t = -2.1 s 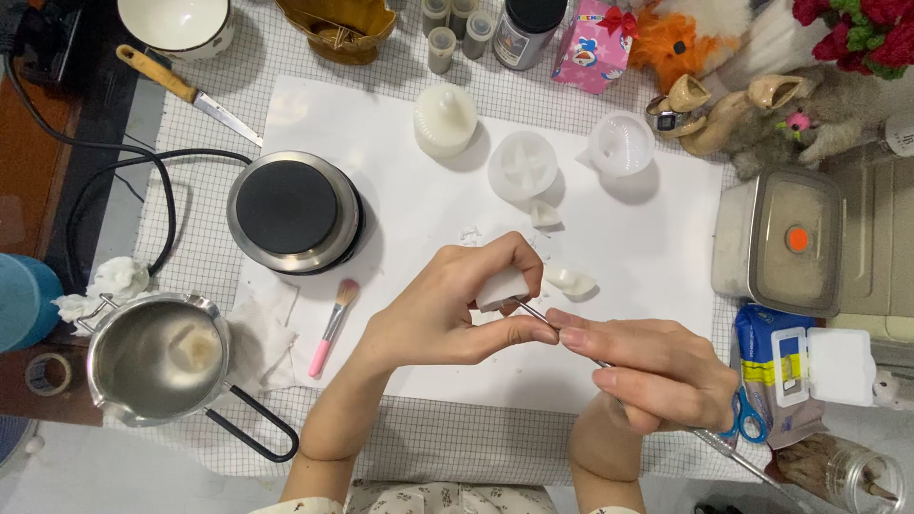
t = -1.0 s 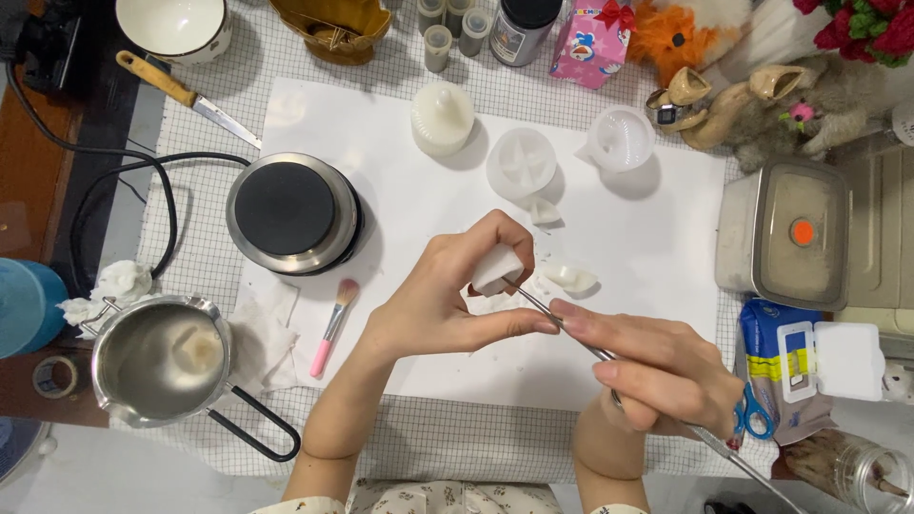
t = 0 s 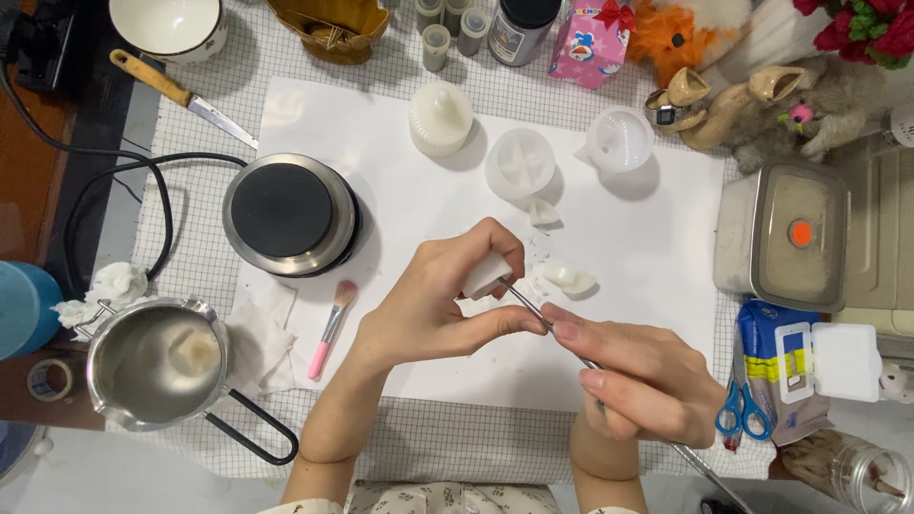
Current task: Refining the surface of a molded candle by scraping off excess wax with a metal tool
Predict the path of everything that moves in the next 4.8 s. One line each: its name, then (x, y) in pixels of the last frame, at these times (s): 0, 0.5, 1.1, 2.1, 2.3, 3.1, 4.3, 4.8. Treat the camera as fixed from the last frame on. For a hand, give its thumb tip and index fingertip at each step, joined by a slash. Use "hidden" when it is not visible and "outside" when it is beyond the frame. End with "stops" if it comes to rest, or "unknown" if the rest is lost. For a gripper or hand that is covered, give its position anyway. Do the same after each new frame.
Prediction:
white wax candle wedge: (487, 276) (491, 284) (509, 286) (504, 281) (503, 294) (498, 282) (504, 268) (507, 288)
long metal carving tool: (628, 398) (643, 396) (641, 412) (630, 412) (644, 416) (613, 411) (630, 410) (616, 414)
left hand: (544, 327)/(508, 277) (539, 317)/(513, 290) (560, 328)/(534, 289) (563, 326)/(526, 276) (555, 332)/(525, 290) (554, 332)/(511, 274) (566, 333)/(524, 266) (557, 331)/(529, 282)
right hand: (619, 417)/(595, 385) (620, 394)/(593, 370) (623, 438)/(596, 386) (640, 436)/(619, 408) (646, 438)/(616, 398) (603, 406)/(602, 416) (680, 462)/(632, 422) (637, 441)/(609, 414)

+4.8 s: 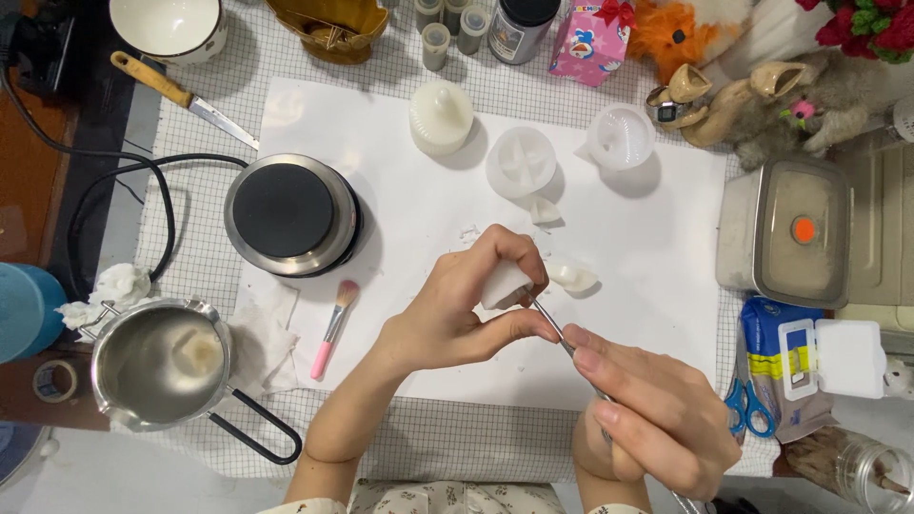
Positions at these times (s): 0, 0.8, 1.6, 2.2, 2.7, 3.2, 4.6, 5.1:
white wax candle wedge: (507, 287) (525, 292) (513, 291) (516, 291) (514, 302) (530, 289) (507, 283) (511, 288)
long metal carving tool: (617, 413) (689, 406) (663, 406) (647, 403) (656, 408) (702, 383) (700, 412) (666, 406)
left hand: (558, 330)/(529, 280) (557, 332)/(549, 290) (568, 355)/(537, 288) (564, 338)/(541, 293) (556, 337)/(537, 305) (562, 315)/(549, 285) (551, 322)/(531, 284) (560, 334)/(535, 288)
right hand: (638, 439)/(610, 413) (674, 363)/(652, 386) (664, 414)/(669, 416) (632, 425)/(649, 413) (627, 427)/(643, 410) (638, 348)/(641, 355) (746, 455)/(711, 407) (655, 429)/(651, 395)

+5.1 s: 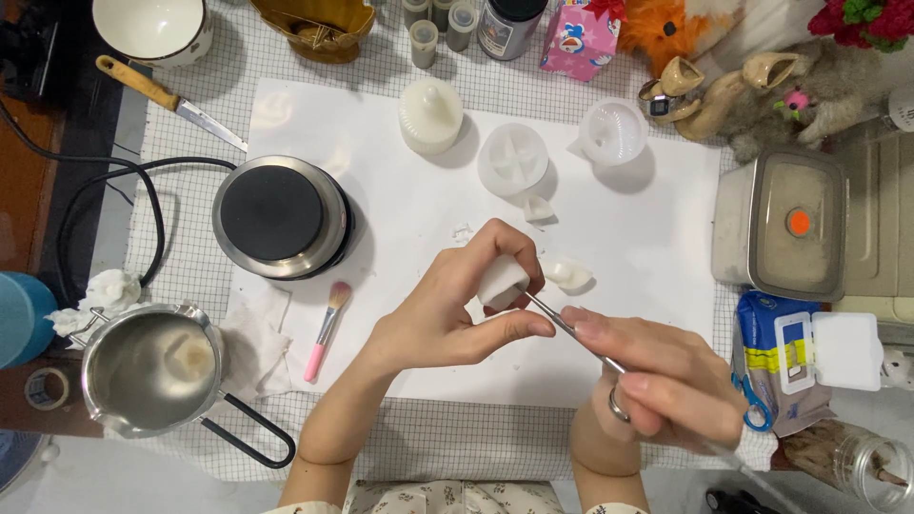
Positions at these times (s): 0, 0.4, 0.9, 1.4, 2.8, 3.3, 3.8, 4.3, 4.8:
white wax candle wedge: (503, 283) (491, 292) (476, 260) (510, 279) (501, 298) (522, 294) (512, 280) (508, 304) (511, 311)
long metal carving tool: (660, 398) (688, 374) (712, 389) (666, 395) (672, 393) (621, 402) (649, 404) (637, 410) (620, 404)
left hand: (552, 328)/(526, 282) (537, 339)/(511, 292) (530, 280)/(498, 251) (560, 317)/(547, 272) (549, 318)/(529, 308) (563, 335)/(553, 294) (572, 336)/(536, 276) (558, 342)/(535, 302) (543, 336)/(542, 316)
right hand: (649, 422)/(645, 388) (655, 353)/(670, 371) (756, 432)/(758, 389) (681, 423)/(682, 405) (661, 405)/(653, 376) (644, 455)/(641, 419) (669, 456)/(669, 423) (642, 439)/(656, 429) (640, 455)/(637, 419)

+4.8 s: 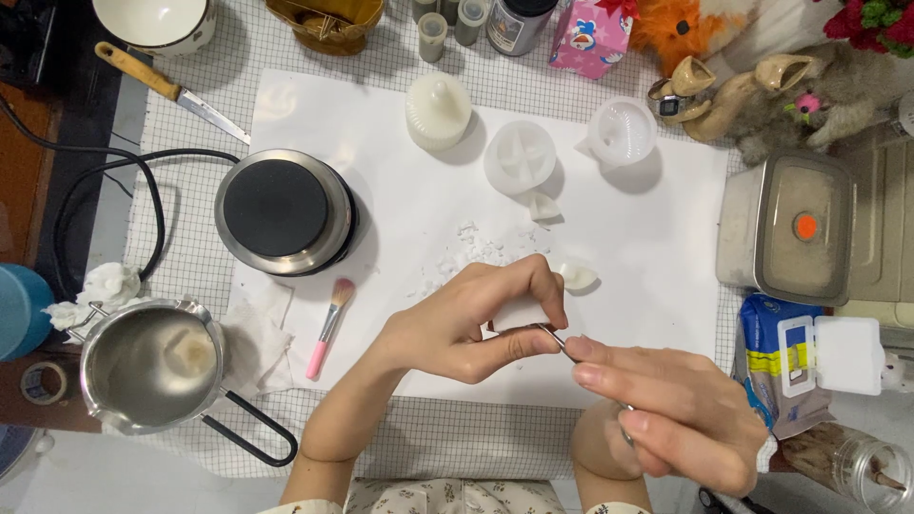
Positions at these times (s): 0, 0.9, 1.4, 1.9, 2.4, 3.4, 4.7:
white wax candle wedge: (520, 314) (540, 301) (518, 296) (520, 300) (514, 303) (493, 261) (527, 275)
long metal carving tool: (631, 411) (694, 407) (671, 409) (700, 389) (705, 403) (728, 335) (699, 384)
left hand: (553, 340)/(551, 319) (565, 322)/(567, 298) (558, 346)/(545, 297) (563, 359)/(546, 304) (557, 342)/(540, 304) (549, 285)/(540, 255) (555, 314)/(554, 262)
right hand: (652, 465)/(647, 427) (656, 421)/(668, 404) (698, 448)/(695, 430) (782, 422)/(689, 398) (687, 409)/(604, 355) (731, 329)/(671, 348) (699, 369)/(687, 364)

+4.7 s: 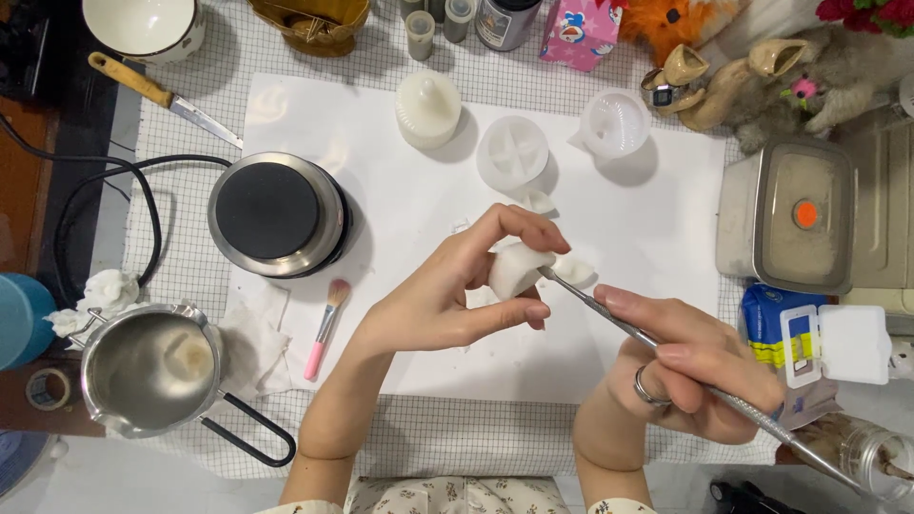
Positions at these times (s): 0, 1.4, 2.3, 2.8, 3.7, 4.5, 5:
white wax candle wedge: (517, 270) (500, 281) (492, 295) (504, 272) (484, 300) stops
long metal carving tool: (693, 376) (644, 397) (610, 402) (634, 391) (685, 387) (590, 406) (570, 401)
left hand: (546, 308)/(543, 255) (556, 346)/(521, 276) (542, 375)/(507, 291) (561, 333)/(518, 264) (541, 328)/(512, 288) (551, 328)/(507, 292) (559, 326)/(505, 292)
right hand: (693, 361)/(680, 355) (593, 403)/(578, 357) (557, 395)/(556, 366) (568, 368)/(570, 334) (637, 411)/(621, 367) (556, 425)/(559, 389) (533, 413)/(543, 383)

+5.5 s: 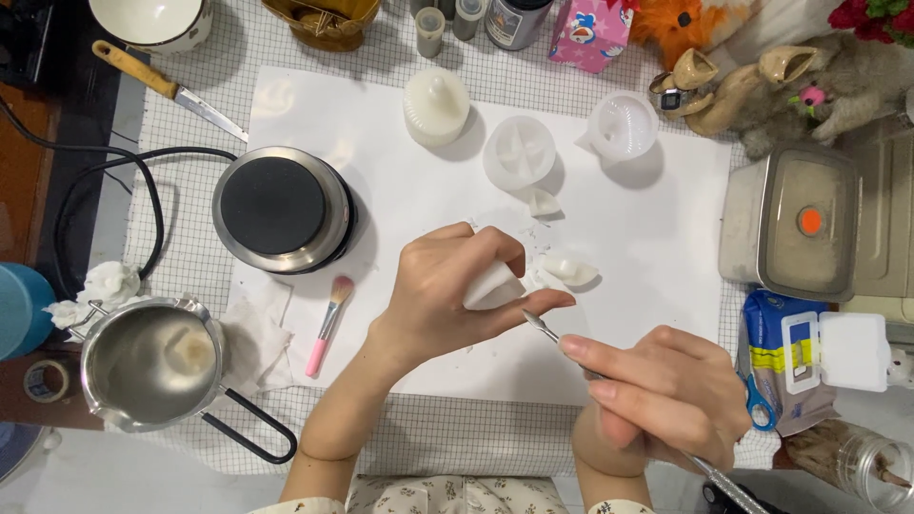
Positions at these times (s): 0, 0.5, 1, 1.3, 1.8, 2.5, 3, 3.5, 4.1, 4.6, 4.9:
white wax candle wedge: (493, 287) (497, 288) (503, 285) (503, 284) (502, 283) (513, 278) (492, 282) (491, 290) (488, 285) (486, 282) (496, 277)
long metal carving tool: (644, 414) (642, 415) (641, 418) (636, 410) (608, 404) (681, 404) (614, 398) (603, 402) (594, 396) (605, 397) (617, 394)
left hand: (569, 301)/(509, 276) (552, 282)/(514, 274) (542, 310)/(510, 259) (552, 316)/(511, 268) (560, 304)/(527, 290) (559, 276)/(528, 265) (534, 277)/(511, 273) (544, 297)/(512, 296) (537, 288)/(509, 291) (544, 282)/(513, 288) (549, 261)/(516, 271)
right hand: (614, 435)/(611, 388) (590, 410)/(587, 369) (599, 426)/(590, 386) (592, 406)/(593, 377) (569, 403)/(570, 366) (650, 375)/(642, 365) (581, 388)/(576, 363) (566, 394)/(566, 370) (554, 366)/(551, 358) (553, 345)/(547, 348) (571, 319)/(547, 330)

